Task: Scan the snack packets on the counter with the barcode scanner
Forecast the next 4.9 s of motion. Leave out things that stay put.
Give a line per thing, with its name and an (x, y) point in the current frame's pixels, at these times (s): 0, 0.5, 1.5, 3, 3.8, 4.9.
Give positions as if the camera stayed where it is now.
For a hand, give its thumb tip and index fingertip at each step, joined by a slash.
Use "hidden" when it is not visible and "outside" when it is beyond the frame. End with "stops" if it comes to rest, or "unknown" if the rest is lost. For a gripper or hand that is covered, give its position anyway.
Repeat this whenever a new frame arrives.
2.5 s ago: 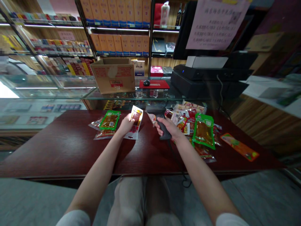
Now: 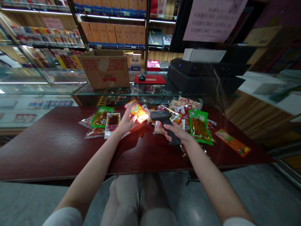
gray barcode scanner: (166, 124) (190, 113) (198, 116) (174, 113) (185, 112) (172, 106)
small red-orange snack packet: (138, 112) (116, 120) (119, 119) stops
white-edged dark snack packet: hidden (172, 114) (170, 109) (122, 117) (110, 122) (110, 122)
pale wrapped snack bar: (158, 127) (158, 127) (158, 127) (158, 127) (158, 127) (150, 123)
left hand: (135, 117)/(138, 104) (116, 118)/(117, 114) (163, 111)/(165, 106) (120, 113)/(120, 114) (170, 129)/(166, 116) (155, 122)/(147, 110)
right hand: (163, 125)/(163, 127) (188, 113)/(186, 116) (196, 114)/(194, 117) (169, 112)/(171, 116) (182, 110)/(181, 114) (170, 105)/(168, 108)

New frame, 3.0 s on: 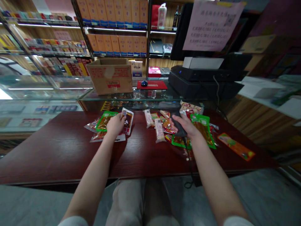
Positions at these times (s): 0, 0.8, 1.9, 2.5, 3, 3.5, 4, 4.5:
gray barcode scanner: (176, 117) (187, 116) (174, 111) (190, 106) (185, 108) (177, 118) (164, 122) (164, 123)
white-edged dark snack packet: (127, 121) (117, 125) stops
pale wrapped snack bar: (159, 130) (159, 130) (153, 126) (168, 110) (183, 117) stops
small red-orange snack packet: hidden hidden hidden (151, 117) (159, 127) (146, 115) (135, 113) (135, 112)
left hand: (125, 118)/(124, 118) (173, 133)/(168, 120) (158, 126)/(149, 114) (170, 109)/(163, 106) (164, 115)/(156, 111) (148, 118)/(146, 114) (132, 110)/(137, 110) (129, 108)/(138, 108)
right hand: (171, 116)/(174, 120) (184, 114)/(183, 118) (172, 109)/(170, 112) (191, 106)/(184, 107) (184, 108)/(181, 111) (173, 114)/(173, 117) (162, 122)/(163, 123) (162, 124)/(164, 125)

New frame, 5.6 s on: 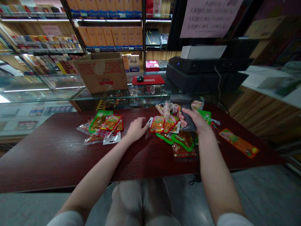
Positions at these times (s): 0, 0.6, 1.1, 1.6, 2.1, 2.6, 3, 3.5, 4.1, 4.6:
gray barcode scanner: (186, 114) (186, 113) (170, 117) (166, 119) (159, 123) (159, 124) (173, 116) (179, 114) (176, 115) (174, 115)
small red-orange snack packet: (158, 124) (150, 124) (135, 115) (126, 109) (122, 114) (124, 113) (117, 120) (110, 122) stops
white-edged dark snack packet: hidden hidden (151, 124) (151, 124) (151, 124) (151, 124) (151, 124) (151, 124) (146, 123) (144, 121)
left hand: (147, 123)/(144, 118) (150, 131)/(144, 121) (134, 116)/(131, 109) (127, 114)/(128, 112) (129, 114)/(133, 112) (129, 112)/(135, 114) (115, 112)/(115, 112) (144, 122)/(143, 114) (144, 124)/(137, 122) (137, 118)/(134, 118)
right hand: (181, 110)/(183, 113) (180, 111)/(183, 114) (167, 118)/(163, 117) (164, 121)/(160, 119) (157, 127)/(158, 128) (157, 128)/(156, 129) (168, 115)/(169, 117) (172, 113)/(175, 115) (169, 116)/(173, 119) (167, 116)/(171, 117)

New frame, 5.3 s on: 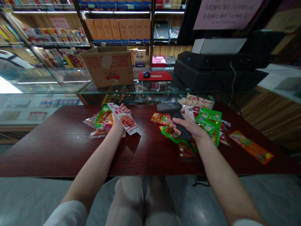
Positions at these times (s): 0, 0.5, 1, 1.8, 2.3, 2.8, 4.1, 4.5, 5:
gray barcode scanner: (176, 117) (169, 121) (168, 122) (172, 119) (184, 115) (181, 116) (170, 121) (188, 115) (196, 116)
white-edged dark snack packet: (125, 119) (135, 111) (134, 113) (108, 114) (108, 117) stops
small red-orange snack packet: (160, 119) (160, 119) (160, 119) (160, 119) (160, 119) (150, 122) (139, 111) (135, 115) (129, 121)
green snack packet: (169, 133) (169, 133) (169, 133) (169, 133) (169, 133) (169, 133) (169, 133) (169, 133) (174, 128)
left hand: (119, 104)/(122, 103) (121, 100)/(121, 109) (120, 100)/(121, 108) (124, 119)/(121, 113) (153, 126)/(156, 115) (150, 127)/(146, 119) (137, 110)/(135, 108) unknown
right hand: (171, 120)/(173, 120) (165, 124)/(167, 124) (163, 125)/(167, 125) (168, 122)/(171, 122) (178, 115)/(180, 116) (175, 117)/(178, 118) (167, 123)/(169, 124) (181, 114)/(184, 114) (193, 116)/(193, 119)

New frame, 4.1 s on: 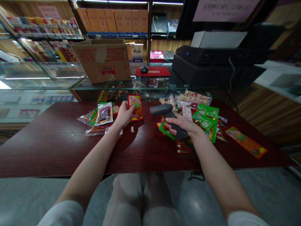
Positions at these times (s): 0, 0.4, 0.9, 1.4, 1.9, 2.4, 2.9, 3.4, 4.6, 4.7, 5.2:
gray barcode scanner: (168, 117) (186, 111) (194, 113) (193, 113) (177, 117) (184, 116) (200, 119) (203, 127) (173, 132) (173, 132) (194, 129)
small red-orange snack packet: (135, 107) (131, 111) (125, 118) (125, 118) (125, 118) hidden hidden hidden hidden hidden hidden
green snack packet: (166, 129) (166, 129) (173, 125) (149, 94) (147, 96) (141, 108) (125, 124) stops
small red-orange snack packet: hidden hidden hidden (168, 126) (168, 126) (168, 126) (168, 126) (163, 119) (138, 109) (137, 108) (117, 113)
right hand: (165, 120)/(167, 121) (179, 111)/(182, 111) (191, 112)/(191, 115) (190, 114)/(188, 114) (173, 119)/(173, 120) (181, 116)/(176, 116) (197, 118)/(195, 119) (202, 126)/(195, 124) (169, 133)/(166, 132) (170, 133)/(167, 132) (193, 130)/(184, 128)

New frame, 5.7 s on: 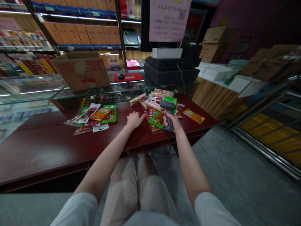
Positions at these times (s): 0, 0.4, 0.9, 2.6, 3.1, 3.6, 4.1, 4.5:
gray barcode scanner: (168, 113) (169, 115) (157, 113) (153, 110) (165, 107) (165, 108) (164, 108) (144, 109)
large red and clear snack packet: (151, 116) (150, 114) (122, 108) (97, 109) (97, 116) stops
green snack packet: (159, 119) (159, 119) (159, 119) (159, 119) (149, 119) (135, 117) (129, 104) (106, 104)
left hand: (144, 114)/(140, 115) (148, 115)/(146, 115) (111, 102)/(114, 102) (93, 105)/(87, 101) (141, 117)/(137, 113) (129, 121)/(126, 116) (123, 112)/(126, 111) (113, 107)/(118, 105)
right hand: (167, 113)/(164, 113) (166, 116)/(164, 114) (154, 114)/(153, 114) (150, 110)/(151, 112) (163, 107)/(161, 108) (162, 108)/(162, 110) (162, 108)/(162, 110) (144, 109)/(142, 110)

